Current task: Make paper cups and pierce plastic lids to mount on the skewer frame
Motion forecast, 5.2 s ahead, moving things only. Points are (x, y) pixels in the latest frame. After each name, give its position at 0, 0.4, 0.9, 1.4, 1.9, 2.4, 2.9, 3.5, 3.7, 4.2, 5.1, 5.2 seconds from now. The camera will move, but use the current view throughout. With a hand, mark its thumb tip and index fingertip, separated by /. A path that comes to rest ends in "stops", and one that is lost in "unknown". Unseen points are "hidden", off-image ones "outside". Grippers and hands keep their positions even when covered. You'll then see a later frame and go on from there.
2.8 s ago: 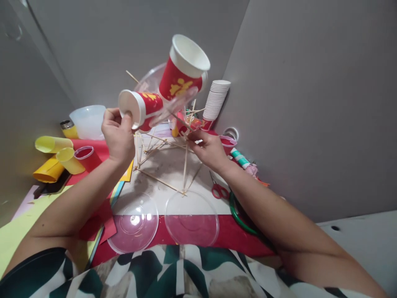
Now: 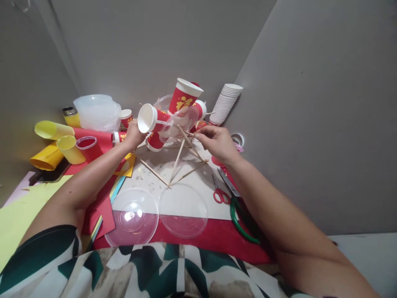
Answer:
clear round plastic lid: (183, 210) (183, 210) (183, 210) (183, 210) (183, 210) (183, 210) (183, 210) (183, 210) (183, 210) (183, 210) (198, 219) (198, 223)
left hand: (149, 133)/(147, 129) (148, 140)/(149, 134) (148, 140)/(147, 133) (145, 146)/(141, 140) (139, 147)/(138, 143) (137, 149)/(136, 145) (138, 187)/(139, 176) (141, 191)/(139, 186) (156, 186)/(156, 184) (159, 183)/(158, 188) (169, 189)/(168, 187) (174, 197)/(174, 194)
right hand: (193, 136)/(195, 139) (196, 140)/(197, 140) (206, 145)/(207, 145) (203, 181)/(204, 180) (205, 198)/(203, 190) (207, 200)/(206, 193) (204, 202)/(202, 201) (213, 206)/(207, 203) (213, 203)/(206, 201) (215, 206)/(212, 208) (217, 212)/(214, 213) (216, 212)/(210, 208)

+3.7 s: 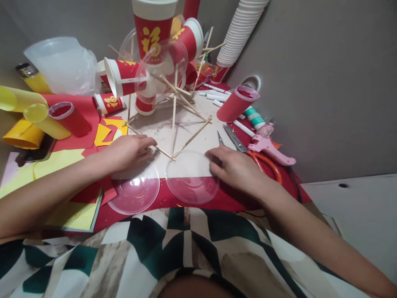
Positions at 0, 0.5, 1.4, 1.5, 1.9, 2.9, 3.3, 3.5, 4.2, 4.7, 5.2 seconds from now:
clear round plastic lid: (192, 177) (192, 177) (197, 183) (197, 185) (199, 197) (190, 135) (186, 141) (183, 141) (180, 141) (182, 138) (184, 138)
small red scissors: (221, 142) (221, 142) (221, 142) (221, 142) (221, 142) (221, 142) (224, 143) (219, 149) (204, 167) (193, 163) (195, 160)
left hand: (151, 153)/(152, 150) (155, 149)/(155, 154) (166, 153)/(165, 152) (172, 161)/(172, 158) (178, 166)/(180, 162) (179, 141)/(182, 133) (177, 144)/(179, 137) (178, 144)/(179, 140) (177, 144)/(178, 142) (177, 143)/(177, 141) (180, 145)/(180, 143)
right hand: (214, 162)/(207, 161) (216, 164)/(213, 166) (218, 169)/(215, 170) (217, 169)/(211, 167) (211, 169)/(212, 174) (245, 161)/(245, 158) (222, 150)/(230, 156) (227, 158)/(232, 160) (222, 196)/(214, 202) (201, 177)/(204, 200) (201, 171)/(203, 197)

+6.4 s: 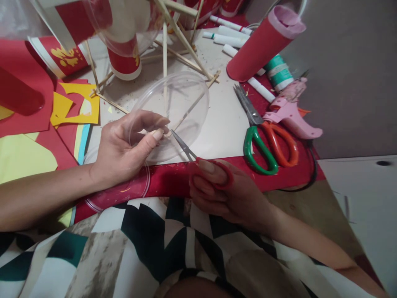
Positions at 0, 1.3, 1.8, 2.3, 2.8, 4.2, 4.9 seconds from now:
clear round plastic lid: (169, 118) (167, 119) (168, 118) (172, 120) (168, 121) (177, 153) (174, 176)
small red scissors: (198, 163) (198, 164) (201, 159) (202, 160) (200, 164) (217, 178) (173, 161)
left hand: (168, 134)/(168, 127) (174, 134)/(166, 128) (168, 126)/(165, 121) (172, 132)/(168, 124) (173, 137)/(166, 129) (175, 150)/(173, 134) (191, 179)/(186, 153)
right hand: (194, 159)/(216, 194) (197, 157)/(213, 192) (200, 152)/(211, 191) (203, 153)/(215, 192) (199, 159)/(214, 193) (204, 196)/(217, 207) (184, 169)/(197, 177)

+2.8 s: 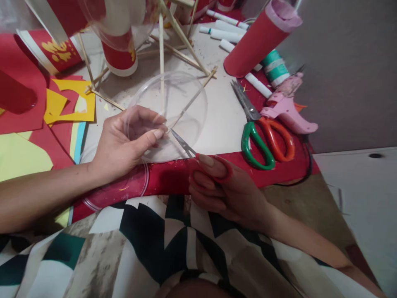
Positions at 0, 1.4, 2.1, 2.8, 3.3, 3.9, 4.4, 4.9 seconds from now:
clear round plastic lid: (166, 117) (175, 149) (172, 173) stops
small red scissors: (198, 159) (217, 172) (171, 157) (170, 151) (190, 184) (196, 199) (192, 207) (192, 232)
left hand: (170, 133)/(163, 125) (173, 146)/(170, 131) (189, 175)/(184, 148) (176, 157)/(162, 129) (188, 172)/(169, 159) (181, 186)/(173, 185) (181, 191)/(175, 190) (184, 215)/(184, 223)
right hand: (197, 154)/(213, 188) (203, 191)/(216, 203) (182, 165)/(196, 172) (175, 171)/(160, 149) (188, 214)/(173, 192) (204, 226)/(178, 199) (194, 218)/(184, 205) (218, 204)/(178, 223)

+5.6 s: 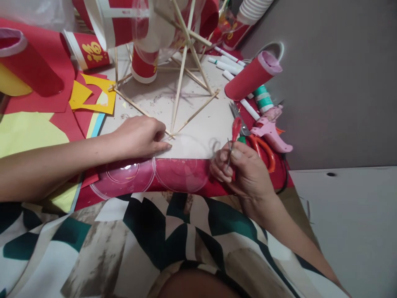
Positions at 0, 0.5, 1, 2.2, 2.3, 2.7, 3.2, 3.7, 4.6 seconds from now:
clear round plastic lid: (182, 164) (184, 155) (184, 155) (179, 150) (179, 150) (178, 152) (177, 152) (175, 153) (174, 155)
small red scissors: (233, 145) (261, 109) hidden (228, 145) (223, 143) (201, 153) (195, 152) (189, 152) (186, 151)
left hand: (170, 147)/(156, 144) (176, 137)/(170, 130) (183, 150)/(183, 149) (183, 151)/(183, 147) (182, 152)/(183, 148) (179, 154)/(182, 152) (178, 155)/(182, 153) (177, 160)/(177, 155) (176, 162)/(176, 158)
right hand: (227, 151)/(223, 159) (237, 124)/(238, 125) unknown

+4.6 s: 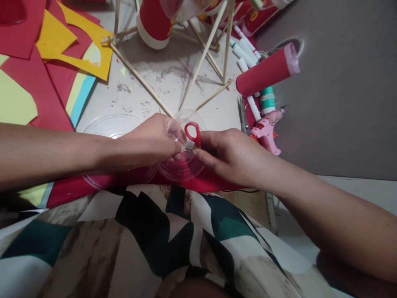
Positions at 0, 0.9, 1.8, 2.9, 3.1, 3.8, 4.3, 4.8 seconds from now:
small red scissors: (195, 143) (192, 144) (202, 145) hidden hidden (390, 50) (336, 63) hidden
right hand: (194, 152)/(194, 157) (192, 155)/(190, 156) (183, 157)/(201, 164) unknown

